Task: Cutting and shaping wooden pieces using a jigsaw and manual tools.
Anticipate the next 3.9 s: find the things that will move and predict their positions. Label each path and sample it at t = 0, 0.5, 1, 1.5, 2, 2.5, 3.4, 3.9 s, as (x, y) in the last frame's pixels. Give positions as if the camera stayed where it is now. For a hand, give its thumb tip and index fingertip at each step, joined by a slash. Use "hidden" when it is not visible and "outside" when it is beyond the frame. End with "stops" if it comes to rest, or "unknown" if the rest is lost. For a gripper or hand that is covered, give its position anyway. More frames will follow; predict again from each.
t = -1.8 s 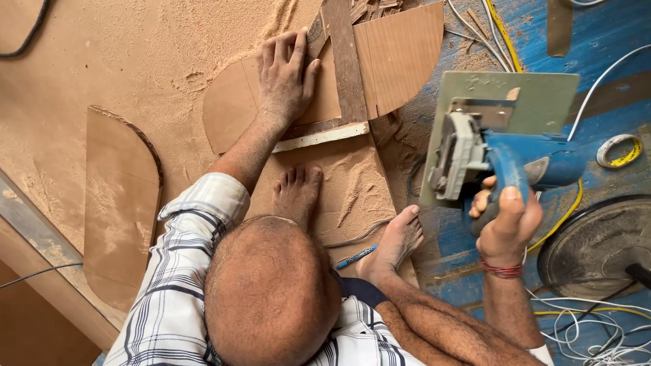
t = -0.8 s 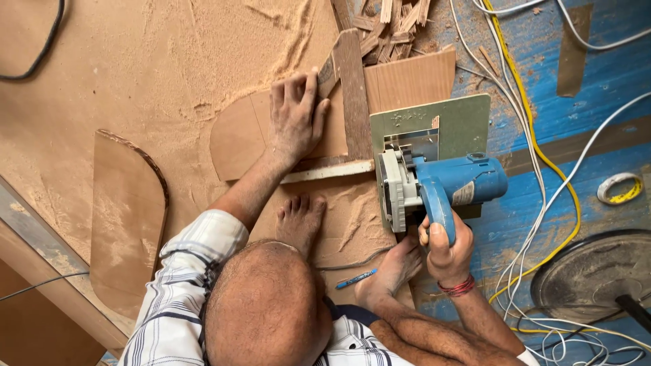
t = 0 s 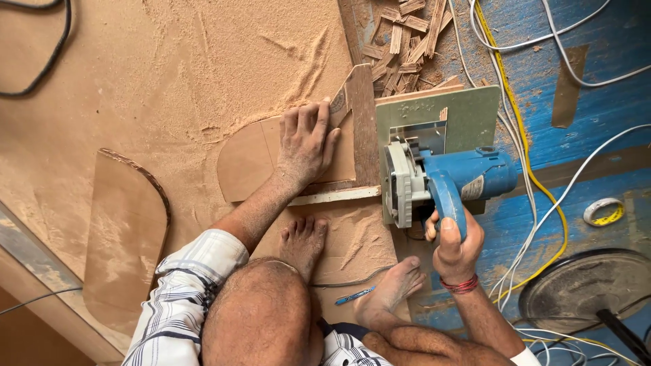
blue circular saw with green base plate: (444, 171) (443, 148) (444, 128) (455, 121) (474, 91) (543, 184) (558, 202) (558, 202)
triangular wooden set square: (352, 150) (350, 149) (349, 145) (352, 144) (341, 156) (335, 157) (312, 160) (318, 171)
wooden board being cut: (323, 153) (312, 148) (310, 146) (306, 162) (303, 181) (308, 179) (290, 177) (296, 189)
quarter-round wooden offcut with rough edge: hidden hidden hidden hidden hidden (447, 147) (447, 147) (434, 135)
left hand: (335, 132)/(324, 100) (334, 132)/(323, 99) (333, 130)/(321, 97) (335, 132)/(323, 98) (332, 138)/(322, 107) (327, 137)/(314, 108) (300, 138)/(281, 111) (306, 149)/(289, 122)
right hand: (448, 219)/(435, 219) (449, 196)/(434, 196) (450, 174)/(434, 175) (456, 163)/(444, 160) (473, 127)/(461, 132) (580, 229)/(557, 229) (477, 214)/(473, 216) (416, 125)/(422, 120)

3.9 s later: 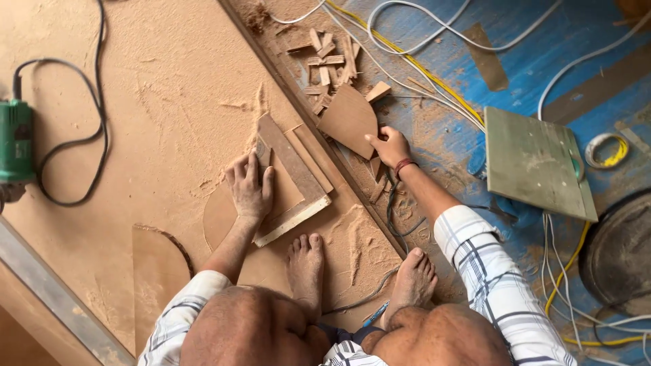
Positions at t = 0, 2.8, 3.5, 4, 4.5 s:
triangular wooden set square: (285, 185) (275, 161) (254, 178) (189, 210) (176, 110)
wooden board being cut: (259, 195) (143, 214) (143, 214) (208, 189) (223, 146)
quarter-round wooden offcut with rough edge: (349, 120) (48, 214) stops
left hand: (269, 168)/(251, 150) (244, 184)/(220, 162) (273, 229)/(260, 206) (237, 231)/(204, 218) (220, 130)/(193, 113)

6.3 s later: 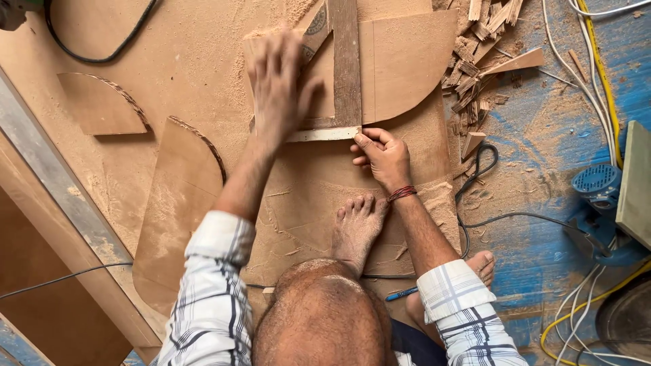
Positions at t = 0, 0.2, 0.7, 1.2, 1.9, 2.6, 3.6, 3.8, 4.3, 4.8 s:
blue circular saw with green base plate: (626, 195) (626, 195) (626, 195) (626, 195) (607, 199) (511, 159) (469, 144) (470, 141) (498, 164) (485, 169)
triangular wooden set square: (323, 81) (327, 79) (331, 86) (355, 76) (363, 87) (367, 87) (368, 85) (368, 86) (372, 86) (373, 81)
wooden board being cut: (371, 69) (371, 66) (371, 72) (388, 61) (402, 78) (404, 78) (404, 69) (402, 71) (408, 76) (410, 70)
left hand: (323, 86)/(301, 43) (323, 54)/(303, 15) (324, 48)/(307, 19) (346, 43)/(328, 10) (357, 55)/(343, 25) (361, 54)/(347, 23) (360, 55)/(347, 25) (361, 56)/(347, 26) (365, 55)/(351, 25) (364, 50)/(351, 20)
right hand: (359, 136)/(360, 132) (360, 135)/(359, 132) (362, 134)/(362, 132) (499, 250)/(497, 243) (578, 235)/(568, 226) (580, 207)/(532, 202) (481, 189)/(457, 192) (482, 183)/(459, 186) (524, 206)/(494, 199) (505, 213)/(479, 209)

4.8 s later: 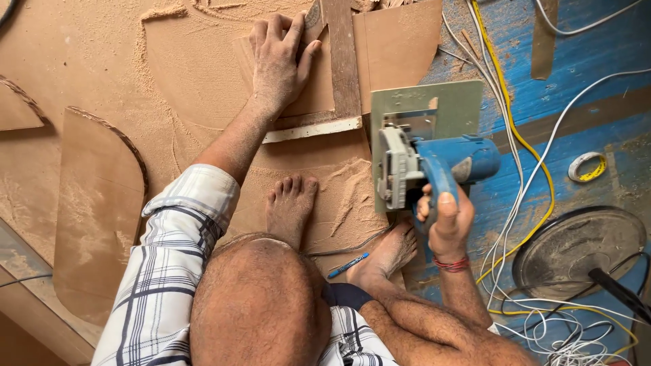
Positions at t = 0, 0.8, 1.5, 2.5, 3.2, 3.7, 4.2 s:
blue circular saw with green base plate: (432, 155) (442, 156) (430, 156) (420, 131) (416, 124) (441, 148) (460, 155)
right hand: (450, 193)/(429, 189) (455, 198)/(433, 188) (442, 198)/(421, 190) (425, 175)/(409, 175) (424, 164)/(409, 165) (461, 182)/(439, 175) (482, 195)/(458, 185)

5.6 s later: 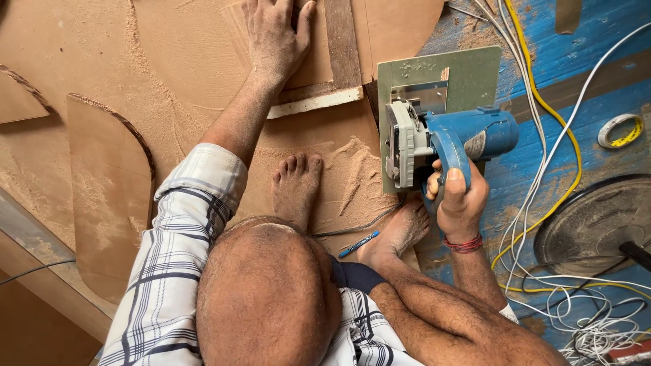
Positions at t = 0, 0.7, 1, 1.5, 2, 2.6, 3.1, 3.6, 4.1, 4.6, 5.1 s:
blue circular saw with green base plate: (446, 130) (432, 122) (432, 108) (434, 103) (482, 140) (426, 129) (430, 104) (432, 72) (437, 44) (443, 17) outside
triangular wooden set square: hidden (325, 47) (325, 46) (326, 56) (324, 60) (319, 57) (318, 56) (313, 52) (314, 45) (316, 41) (308, 47)
wooden board being cut: hidden (329, 2) outside (285, 28) (289, 79) (269, 60) (217, 12) outside outside outside outside
right hand: (456, 169)/(437, 165) (434, 162)/(420, 169) (435, 148)/(419, 154) (437, 147)/(421, 146) (488, 180)/(466, 175) (428, 177)/(414, 170) (424, 149)/(412, 154) (426, 108)/(414, 117) (430, 72)/(417, 85) (431, 42)/(419, 55) (420, 7)/(408, 29)

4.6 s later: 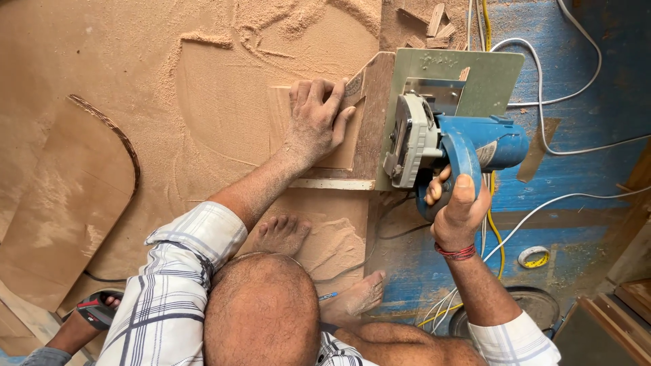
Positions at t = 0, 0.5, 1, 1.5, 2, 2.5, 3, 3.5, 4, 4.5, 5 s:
blue circular saw with green base plate: (456, 137) (455, 121) (466, 60) (476, 207) (483, 220) stops
triangular wooden set square: (358, 132) (315, 134) (382, 201) (381, 185) (359, 153) (364, 164) (342, 153) (222, 288) outside stops
wooden board being cut: (317, 128) (280, 132) (391, 227) (409, 211) (385, 176) (385, 194) (342, 171) outside stops
quarter-round wooden offcut: hidden hidden hidden (403, 107) (403, 107) (403, 107) (395, 91) (432, 130) (303, 145) outside outside
left hand: (349, 111)/(343, 80) (344, 112)/(337, 83) (333, 105)/(327, 76) (319, 92)/(307, 73) (303, 69)/(288, 42) (309, 71)/(296, 34) (303, 57)/(298, 43) (315, 118)/(320, 93) (269, 170)/(284, 163) outside (176, 126)/(138, 93)
right hand: (465, 180)/(444, 176) (466, 156)/(443, 157) (501, 89)/(495, 93) (491, 261)/(481, 262) (434, 266)/(429, 266) (405, 175)/(398, 175) (394, 127)/(387, 135) (429, 172)/(431, 141) (366, 182)/(358, 175) (325, 200)/(324, 191) (327, 204)/(328, 196)

